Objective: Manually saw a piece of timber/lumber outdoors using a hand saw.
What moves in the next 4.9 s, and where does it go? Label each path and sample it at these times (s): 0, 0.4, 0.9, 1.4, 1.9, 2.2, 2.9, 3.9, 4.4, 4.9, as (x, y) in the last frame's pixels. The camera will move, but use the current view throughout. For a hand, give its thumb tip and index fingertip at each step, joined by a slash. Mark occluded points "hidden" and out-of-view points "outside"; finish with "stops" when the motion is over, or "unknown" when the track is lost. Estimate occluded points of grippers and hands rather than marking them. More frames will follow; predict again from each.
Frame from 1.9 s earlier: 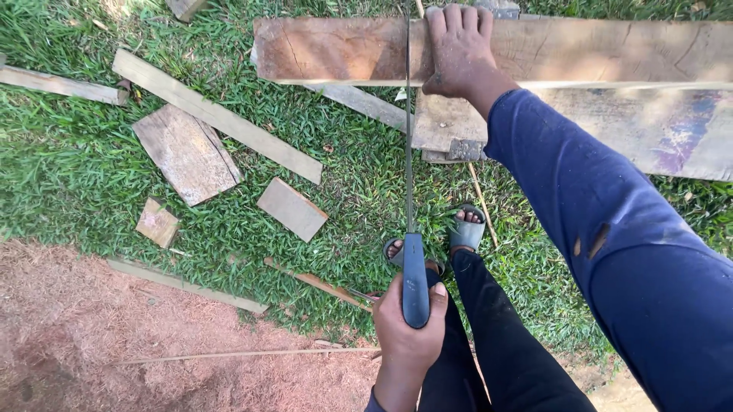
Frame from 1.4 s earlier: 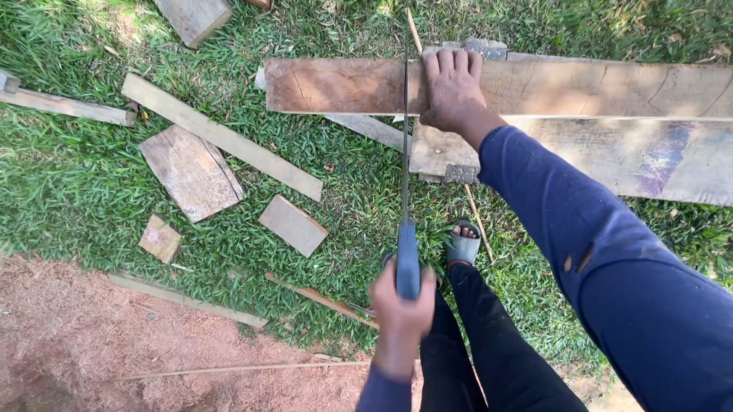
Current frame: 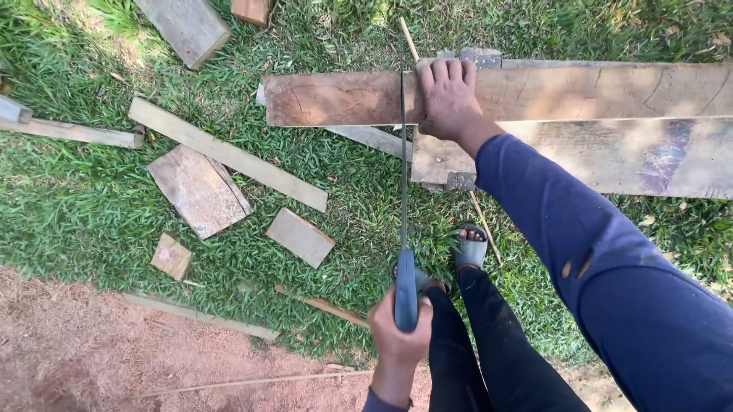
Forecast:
hand saw with blue handle: (404, 206) (405, 124) (408, 228) (406, 137) (406, 132) (402, 142) (404, 145) (408, 209) (404, 186) (401, 75)
long reddish-brown timber beam with notched end: (502, 95) (500, 99) (500, 97) (505, 107) (503, 98) (499, 92) (500, 89) (507, 95) (496, 99) (505, 71)
left hand: (423, 289)/(413, 277) (424, 194)/(404, 182) (425, 317)/(399, 277) (421, 221)/(400, 190) (423, 226)/(399, 194) (420, 248)/(398, 213) (425, 248)/(397, 214) (422, 292)/(397, 254) (420, 279)/(394, 242) (419, 162)/(398, 134)

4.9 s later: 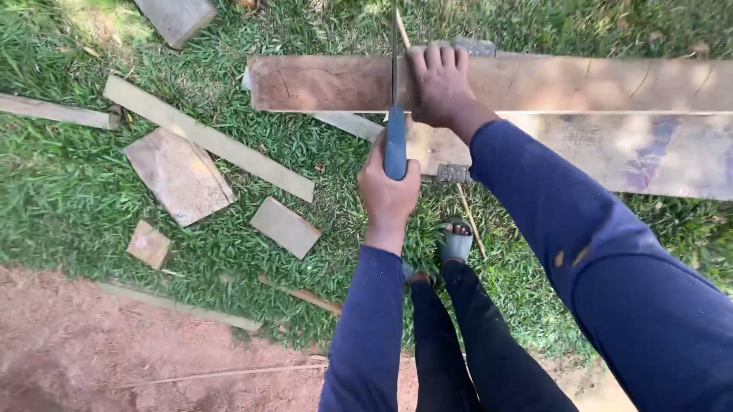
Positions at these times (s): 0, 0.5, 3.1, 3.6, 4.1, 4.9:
hand saw with blue handle: (394, 82) (396, 168) (371, 268) (391, 246) (379, 166) (377, 172)
long reddish-brown timber beam with notched end: (493, 84) (491, 102) hidden hidden (446, 97) (430, 99)
left hand: (410, 168)/(390, 140) (409, 259)/(389, 228) (393, 360)/(368, 339) (392, 359)/(367, 335) (388, 249)/(367, 221) (402, 258)/(369, 228)

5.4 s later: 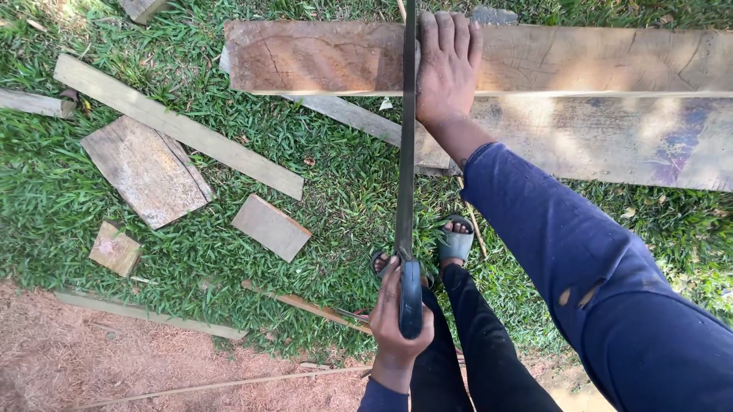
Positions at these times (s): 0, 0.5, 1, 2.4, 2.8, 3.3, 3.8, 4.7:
hand saw with blue handle: (407, 183) (408, 178) (413, 182) (412, 190) (410, 221) (421, 214) (419, 212) (414, 102)
long reddish-brown timber beam with notched end: (486, 59) (484, 65) (486, 61) (481, 61) (485, 52) (508, 55) (501, 67) (512, 70)
left hand: (419, 296)/(395, 261) (424, 299)/(398, 259) (435, 307)/(407, 268) (439, 311)/(414, 275) (432, 354)/(408, 319) (444, 367)/(415, 310) (451, 355)/(416, 302) (433, 217)/(408, 177)
right hand: (414, 46)/(426, 9) (414, 51)/(426, 18) (406, 62)/(422, 17) (406, 52)/(417, 18) (415, 37)/(419, 10) (439, 107)/(463, 19) (437, 113)/(453, 36) (437, 116)/(443, 28)

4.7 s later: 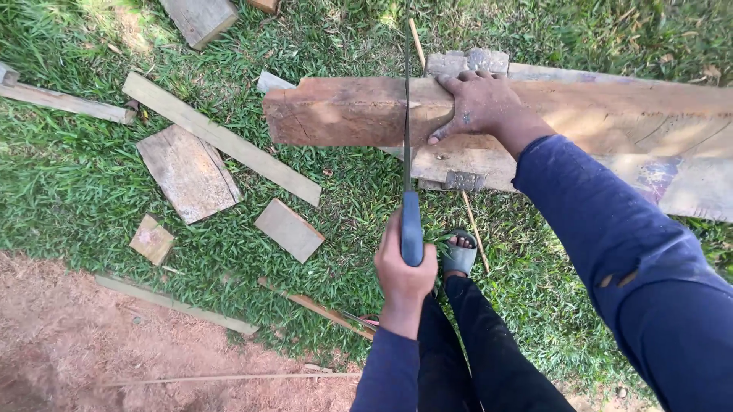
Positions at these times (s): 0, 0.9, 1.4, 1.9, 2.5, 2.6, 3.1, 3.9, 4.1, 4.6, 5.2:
hand saw with blue handle: (408, 143) (411, 130) (408, 149) (408, 181) (408, 167) (407, 167) (404, 156) (403, 146) (403, 132) (410, 138) (405, 152)
long reddish-brown timber beam with notched end: (499, 114) (504, 118) (503, 123) (501, 130) (494, 127) (494, 128) (492, 131) (497, 137) (495, 134) (487, 131) (481, 128)
left hand: (419, 237)/(400, 203) (426, 217)/(406, 186) (424, 242)/(404, 209) (427, 273)/(404, 239) (414, 261)/(394, 224) (409, 263)/(393, 226) (403, 245)/(387, 211) (399, 217)/(386, 184) (404, 212)/(390, 177) (409, 221)/(396, 187) (398, 229)/(388, 198)
right hand: (433, 150)/(443, 76) (432, 155)/(441, 77) (431, 159)/(442, 87) (429, 164)/(441, 96) (432, 154)/(456, 81) (436, 154)/(451, 85) (433, 158)/(446, 93) (430, 151)/(448, 86) (426, 152)/(446, 89) (435, 99)/(451, 96) (434, 97)/(449, 96)

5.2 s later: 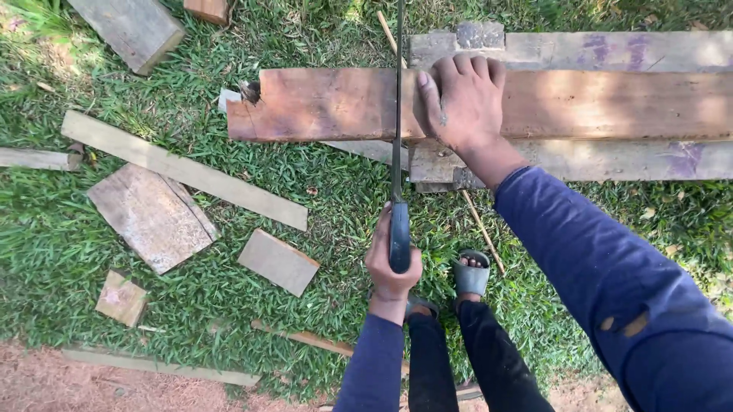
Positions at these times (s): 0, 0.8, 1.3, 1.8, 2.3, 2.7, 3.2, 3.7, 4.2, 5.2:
hand saw with blue handle: (397, 147) (398, 178) (398, 167) (396, 161) (398, 164) (392, 175) (397, 141) (391, 148) (393, 160) (393, 159)
long reddish-brown timber beam with notched end: (483, 105) (486, 96) (476, 96) (479, 96) (497, 89) (481, 95) (503, 91) (500, 85) (509, 76) (528, 80)
left hand: (403, 238)/(386, 204) (413, 274)/(399, 246) (413, 263)/(395, 234) (410, 262)/(386, 226) (411, 258)/(391, 224) (407, 264)/(384, 233) (407, 246)/(380, 216) (397, 242)/(379, 213) (398, 249)/(379, 217) (390, 246)/(376, 217)
right hand: (423, 76)/(439, 75) (419, 72)/(432, 71) (419, 67)/(434, 66) (420, 66)/(434, 65) (423, 58)/(438, 52) (417, 65)/(434, 51) (420, 62)/(429, 39) (412, 125)/(424, 25) (419, 104)/(439, 23) (420, 103)/(434, 17)

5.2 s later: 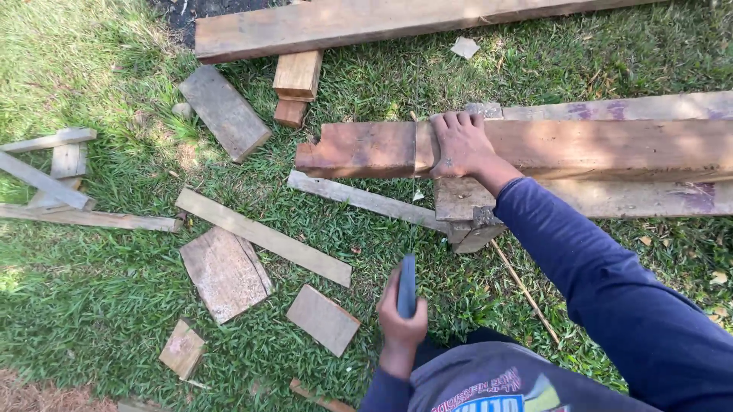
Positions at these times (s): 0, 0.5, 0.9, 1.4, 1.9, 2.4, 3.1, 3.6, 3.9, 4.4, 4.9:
hand saw with blue handle: (412, 212) (415, 231) (412, 173) (411, 171) (409, 231) (412, 157) (413, 270) (347, 222) (362, 224) (360, 293) (364, 292)
long reddish-brown timber beam with notched end: (515, 150) (513, 146) (511, 149) (508, 150) (507, 145) (509, 143) (524, 191) (525, 182) (533, 167) (522, 198) (520, 198)
left hand: (415, 296)/(400, 265) (423, 326)/(407, 289) (417, 267)/(402, 234) (416, 262)/(400, 232) (413, 314)/(397, 282) (412, 249)/(398, 218) (419, 356)/(399, 317) (370, 326)/(343, 299) (371, 299)/(348, 271) (380, 388)/(355, 358) (389, 382)/(362, 351)
right hand: (433, 176)/(436, 118) (433, 176)/(436, 113) (435, 174)/(435, 115) (431, 177)/(432, 116) (432, 172)/(434, 112) (433, 167)/(438, 102) (435, 229)/(437, 192) (513, 214)/(524, 148) (523, 196)/(529, 137) (518, 234)/(537, 188) (517, 232)/(535, 187)

